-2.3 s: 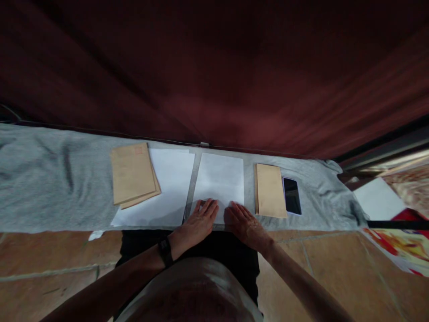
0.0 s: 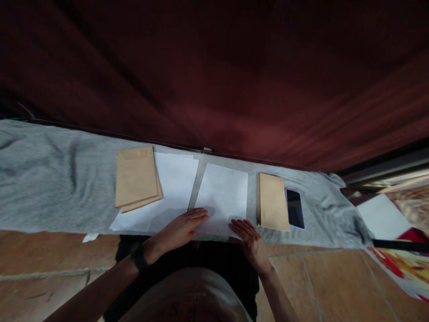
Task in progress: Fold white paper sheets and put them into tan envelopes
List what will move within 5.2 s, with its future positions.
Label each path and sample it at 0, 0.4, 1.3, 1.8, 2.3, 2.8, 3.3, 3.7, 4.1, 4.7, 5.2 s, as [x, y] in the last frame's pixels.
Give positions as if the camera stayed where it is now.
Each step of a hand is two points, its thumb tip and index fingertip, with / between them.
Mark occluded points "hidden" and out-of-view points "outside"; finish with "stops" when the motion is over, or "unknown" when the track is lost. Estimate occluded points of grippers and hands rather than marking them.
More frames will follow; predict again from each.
white paper sheet: [222, 199] [220, 202] [221, 197] [222, 195] [223, 192] [222, 189] stops
left hand: [196, 229]/[211, 220] [196, 228]/[203, 230] [198, 218]/[200, 217] [198, 207]/[197, 211] [200, 196]/[197, 202] [202, 187]/[199, 189] [203, 185]/[199, 186] [204, 184]/[200, 184] [204, 184]/[201, 182] [202, 185]/[201, 180] [202, 186]/[202, 179]
right hand: [240, 238]/[230, 226] [246, 242]/[233, 225] [243, 227]/[238, 223] [243, 215]/[241, 217] [242, 203]/[243, 206] [242, 195]/[245, 196] [241, 192]/[245, 195] [241, 190]/[246, 193] [241, 188]/[247, 192] [241, 188]/[247, 187] [230, 188]/[234, 179]

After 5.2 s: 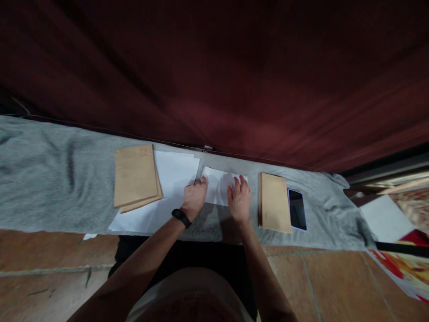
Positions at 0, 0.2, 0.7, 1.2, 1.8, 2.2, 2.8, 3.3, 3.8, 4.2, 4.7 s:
left hand: [203, 186]/[203, 179] [203, 187]/[203, 179] [201, 186]/[202, 180] [201, 186]/[202, 180] [201, 184]/[202, 179] [224, 191]/[225, 180] [220, 192]/[225, 181] [220, 191]/[223, 180] [220, 191]/[218, 177] [217, 194]/[213, 179] [227, 191]/[227, 177]
right hand: [231, 188]/[236, 179] [223, 192]/[228, 181] [223, 194]/[228, 182] unknown

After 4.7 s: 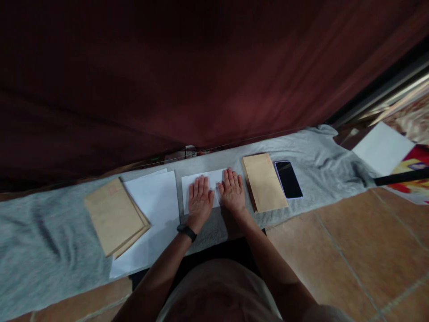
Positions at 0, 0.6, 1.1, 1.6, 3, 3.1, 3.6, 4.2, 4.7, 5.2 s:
left hand: [211, 193]/[207, 179] [208, 198]/[200, 185] [203, 200]/[200, 186] [201, 200]/[195, 186] [201, 194]/[196, 182] [202, 194]/[196, 182] unknown
right hand: [219, 185]/[225, 172] [220, 185]/[225, 172] [204, 189]/[205, 178] [213, 188]/[214, 175] [204, 188]/[204, 177] [206, 188]/[206, 176] [215, 185]/[218, 173] [218, 186]/[224, 173] stops

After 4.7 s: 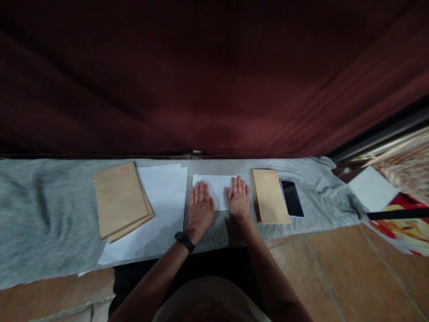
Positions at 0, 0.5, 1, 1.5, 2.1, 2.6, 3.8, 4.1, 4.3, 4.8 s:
left hand: [210, 200]/[206, 185] [216, 193]/[213, 179] [212, 194]/[208, 181] [213, 194]/[209, 181] [213, 195]/[209, 181] [213, 195]/[210, 181] [207, 204]/[202, 190] [218, 217]/[216, 202] [216, 221]/[210, 203] [218, 209]/[213, 193]
right hand: [228, 190]/[234, 179] [228, 190]/[234, 179] [219, 189]/[222, 178] [221, 191]/[224, 179] [229, 195]/[236, 182] [234, 198]/[240, 186] [229, 206]/[236, 193] stops

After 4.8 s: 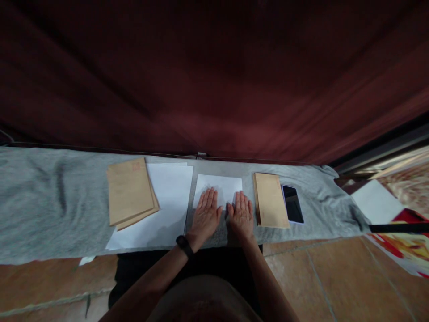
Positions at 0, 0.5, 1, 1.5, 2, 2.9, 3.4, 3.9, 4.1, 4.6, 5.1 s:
left hand: [220, 208]/[216, 192] [219, 194]/[212, 180] [215, 208]/[216, 194] [217, 214]/[220, 200] [218, 214]/[221, 200] [218, 213]/[219, 200] [212, 212]/[216, 196] [206, 211]/[213, 196] [205, 215]/[218, 201] [206, 214]/[222, 207] [205, 215]/[222, 209]
right hand: [230, 206]/[238, 194] [231, 206]/[238, 194] [231, 207]/[237, 194] [221, 204]/[224, 191] [235, 196]/[240, 187] [238, 193]/[240, 196] [242, 198]/[243, 196] [227, 211]/[230, 209] [224, 214]/[224, 211] [226, 219]/[222, 222] [231, 211]/[226, 204]

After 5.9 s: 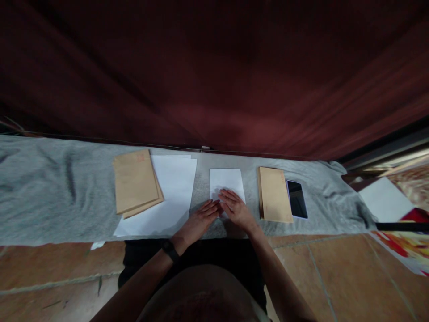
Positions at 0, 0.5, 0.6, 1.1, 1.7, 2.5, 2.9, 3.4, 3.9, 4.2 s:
right hand: [222, 205]/[216, 197] [215, 191]/[210, 181] [215, 188]/[211, 178] [217, 185]/[216, 174] [227, 194]/[230, 181] [235, 207]/[238, 192] [227, 220]/[225, 205] [230, 219]/[224, 208] stops

